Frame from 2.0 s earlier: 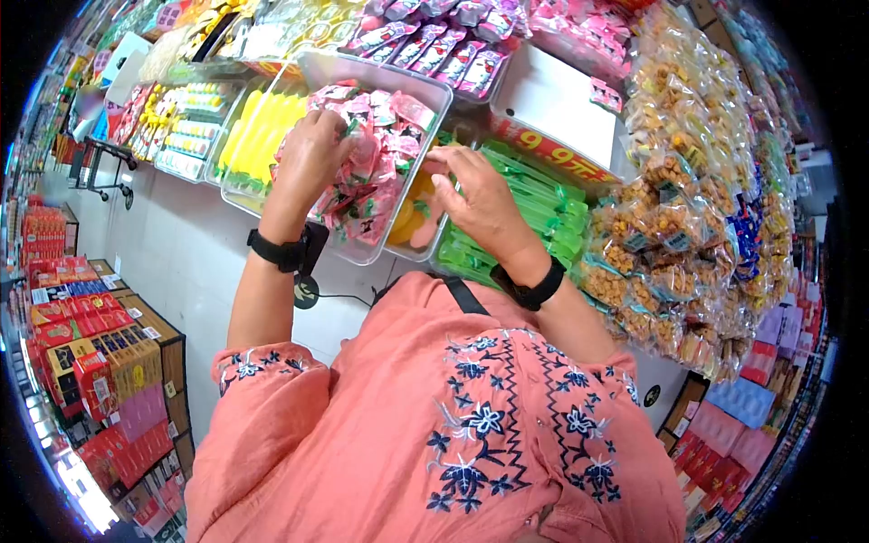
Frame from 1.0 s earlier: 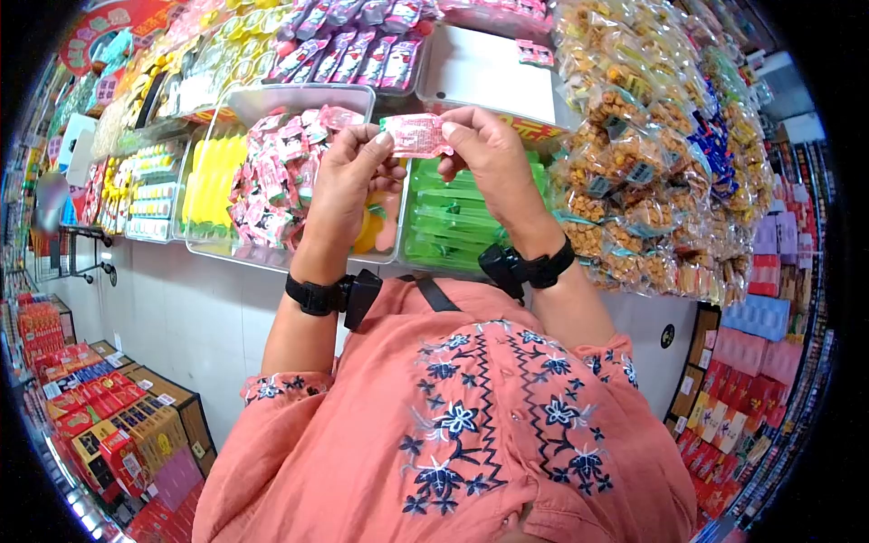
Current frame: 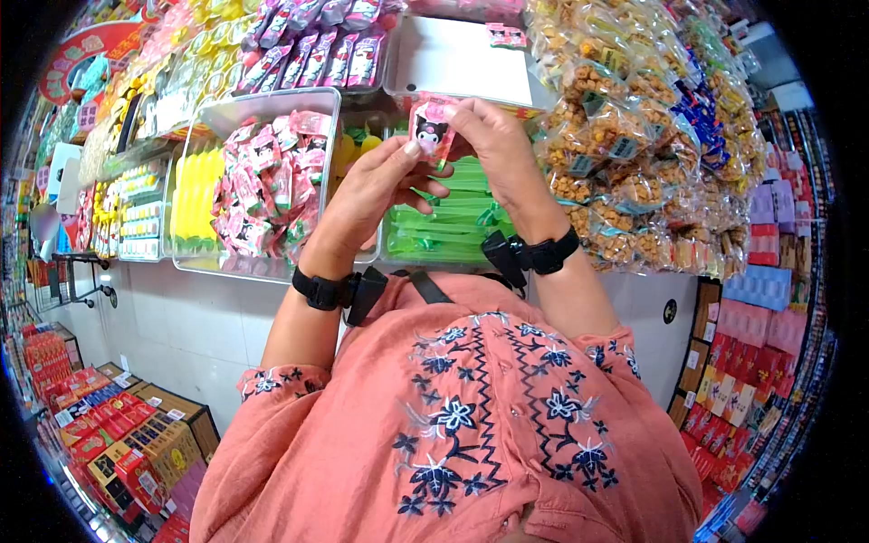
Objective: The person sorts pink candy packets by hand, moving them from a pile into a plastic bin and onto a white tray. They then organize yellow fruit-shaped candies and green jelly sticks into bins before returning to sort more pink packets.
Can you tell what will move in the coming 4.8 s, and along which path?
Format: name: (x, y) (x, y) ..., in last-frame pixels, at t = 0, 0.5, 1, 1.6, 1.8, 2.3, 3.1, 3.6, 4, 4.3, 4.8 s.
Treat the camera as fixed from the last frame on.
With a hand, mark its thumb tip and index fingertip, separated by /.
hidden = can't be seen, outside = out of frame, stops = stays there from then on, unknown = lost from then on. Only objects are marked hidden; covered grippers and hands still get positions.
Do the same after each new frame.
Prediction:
pink cartoon candy packet: (432, 132) (434, 126) (441, 128) (446, 128) (447, 125) (452, 124) (463, 118) (471, 110) (482, 49) (485, 17) (474, 34)
left hand: (413, 144)/(435, 152) (414, 144)/(427, 156) (416, 130)/(427, 132) (423, 117)/(433, 123) (421, 113)/(432, 123) (427, 112)/(439, 122) (440, 106)/(449, 115) (452, 97)/(458, 106) (468, 40)/(470, 50) (476, 13)/(479, 19) (466, 32)/(462, 27)
right hand: (451, 110)/(443, 125) (455, 104)/(448, 122) (460, 108)/(452, 123) (464, 108)/(458, 124) (463, 105)/(459, 122) (470, 105)/(464, 120) (483, 102)/(475, 114) (487, 103)/(485, 108) (510, 70)/(501, 68) (498, 79)/(501, 67) (494, 97)/(498, 84)

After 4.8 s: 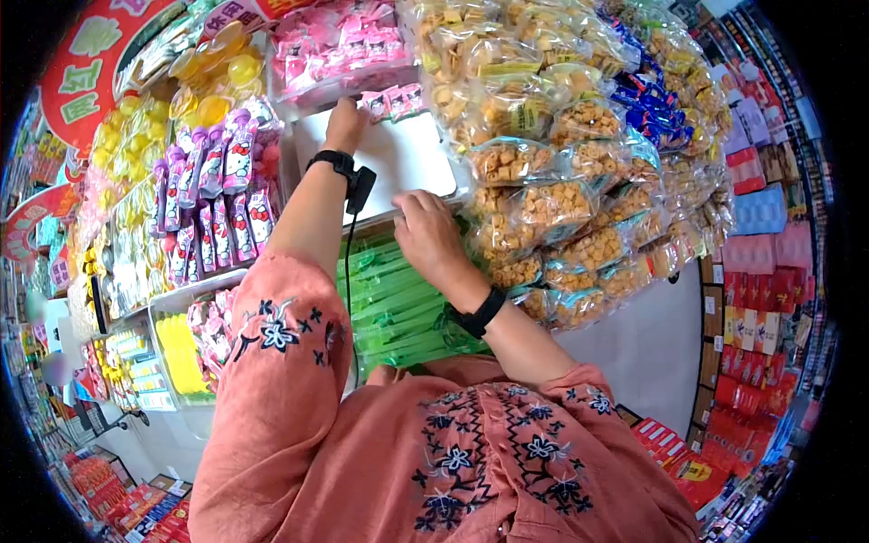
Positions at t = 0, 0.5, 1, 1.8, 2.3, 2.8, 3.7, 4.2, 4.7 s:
left hand: (364, 109)/(359, 103) (383, 124)/(382, 112) (379, 111)/(358, 109) (376, 93)/(379, 88) (375, 99)/(382, 90) (380, 100)/(383, 90) (389, 127)/(387, 113) (392, 112)/(398, 91) (391, 112)/(398, 97)

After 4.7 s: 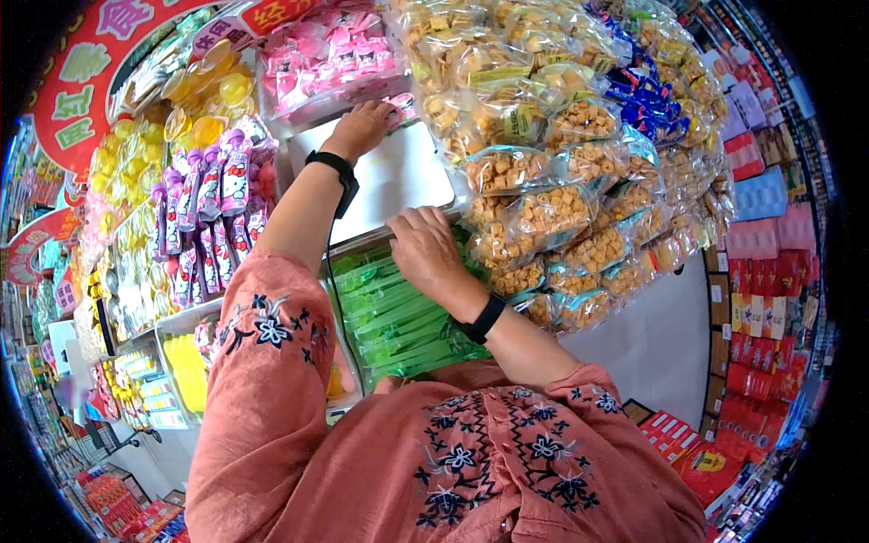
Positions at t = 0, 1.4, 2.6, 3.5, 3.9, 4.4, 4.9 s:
pink cartoon candy packet: hidden (368, 113) (368, 113) (294, 139) (299, 145) stops
pink cartoon candy packet: (392, 113) (382, 142) (388, 146) (390, 144) (390, 144) (378, 142) (369, 157)
left hand: (385, 124)/(390, 108) (382, 134)/(380, 121) (386, 138)/(375, 139) (330, 148)/(312, 143) (382, 146)/(378, 128) (382, 156)/(375, 135) (369, 146)/(367, 145)
right hand: (400, 237)/(397, 229) (400, 236)/(399, 232) (402, 235)/(400, 232) (398, 240)/(397, 232) (400, 237)/(395, 230) (400, 238)/(396, 230) (398, 213)/(397, 196)

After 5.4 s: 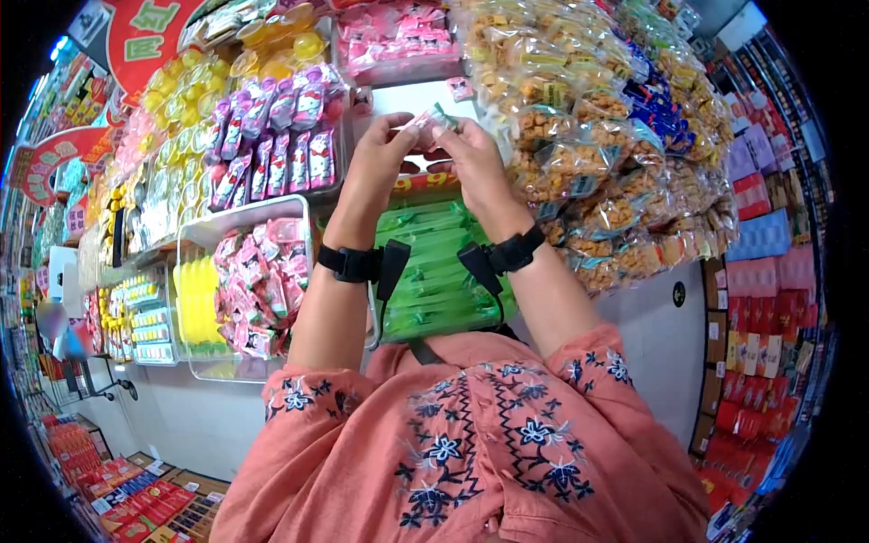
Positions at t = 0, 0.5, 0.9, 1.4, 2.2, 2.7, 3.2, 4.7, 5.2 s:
pink cartoon candy packet: (429, 126) (385, 160) (394, 173) (385, 96) (383, 100) (374, 95) (372, 93) (379, 96) (379, 96)
pink cartoon candy packet: (460, 90) (460, 90) (460, 90) (460, 90) (460, 90) (460, 90) (460, 90) (422, 106) (418, 124)
left hand: (417, 128)/(418, 125) (371, 175)/(380, 182) (389, 199)/(390, 185) (352, 166)/(350, 160) (327, 174)/(329, 169) (333, 176)/(335, 173) (340, 184)/(342, 181) (363, 198)/(361, 195) (363, 201)/(361, 198)
right hand: (439, 127)/(436, 127) (412, 145)/(400, 148) (399, 160)/(385, 168) (390, 87)/(381, 86) (393, 96)/(390, 95) (376, 95)/(381, 85) (373, 98)/(377, 87) (416, 100)/(431, 87) (418, 102)/(434, 93)

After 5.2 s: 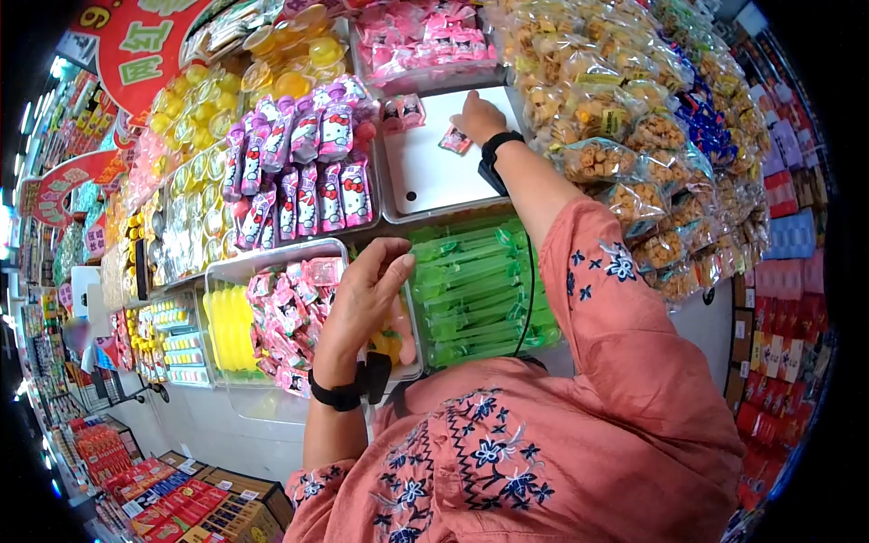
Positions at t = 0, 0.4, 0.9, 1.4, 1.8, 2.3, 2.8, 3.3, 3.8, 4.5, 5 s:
pink cartoon candy packet: (456, 138) (456, 140) (448, 145) (446, 149) (443, 155) (421, 193) (409, 193) stops
left hand: (411, 259)/(407, 250) (417, 261)/(412, 253) (416, 269)/(412, 257) (414, 270)/(412, 259) (421, 268)/(418, 260) (428, 276)/(424, 266) (424, 283)/(422, 276) (429, 284)/(424, 275) (427, 285)/(422, 276) (430, 287)/(424, 278) (433, 289)/(426, 279)
right hand: (455, 115)/(471, 104) (460, 126)/(458, 115) (458, 137)/(454, 122) (457, 143)/(453, 129) (444, 142)/(442, 140) (417, 180)/(403, 180) (422, 173)/(413, 166) (421, 182)/(414, 178) (421, 175)/(415, 169) (420, 179)/(413, 175) (417, 186)/(407, 180)

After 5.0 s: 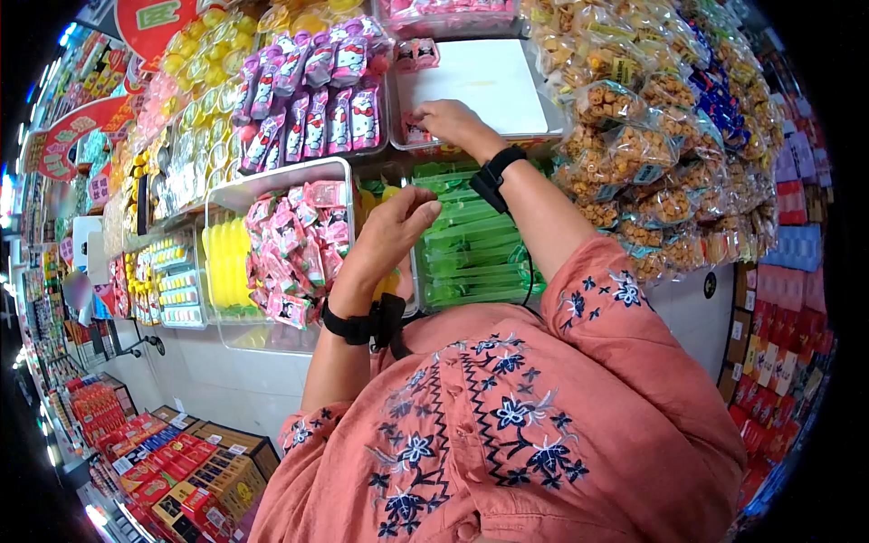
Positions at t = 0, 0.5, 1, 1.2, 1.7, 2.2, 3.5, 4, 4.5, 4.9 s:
pink cartoon candy packet: hidden hidden hidden hidden (315, 203) (330, 226) (416, 196) (410, 209) (404, 206) (434, 104)
left hand: (436, 207)/(430, 201) (284, 185)/(291, 173) (300, 214)/(284, 199) (311, 208)/(294, 191) (310, 206)/(302, 188) (301, 236)/(308, 213) (385, 208)/(402, 201) (385, 206)/(397, 208) (381, 198)/(395, 203) (379, 186)/(384, 178)
right hand: (426, 118)/(417, 115) (442, 96)/(436, 92) (398, 147)/(392, 145) (381, 175)/(375, 170) (379, 200)/(372, 195) (359, 212)/(350, 213) (445, 198)/(432, 183) (434, 203)/(427, 204) (416, 204)/(410, 203) (444, 106)/(443, 106)

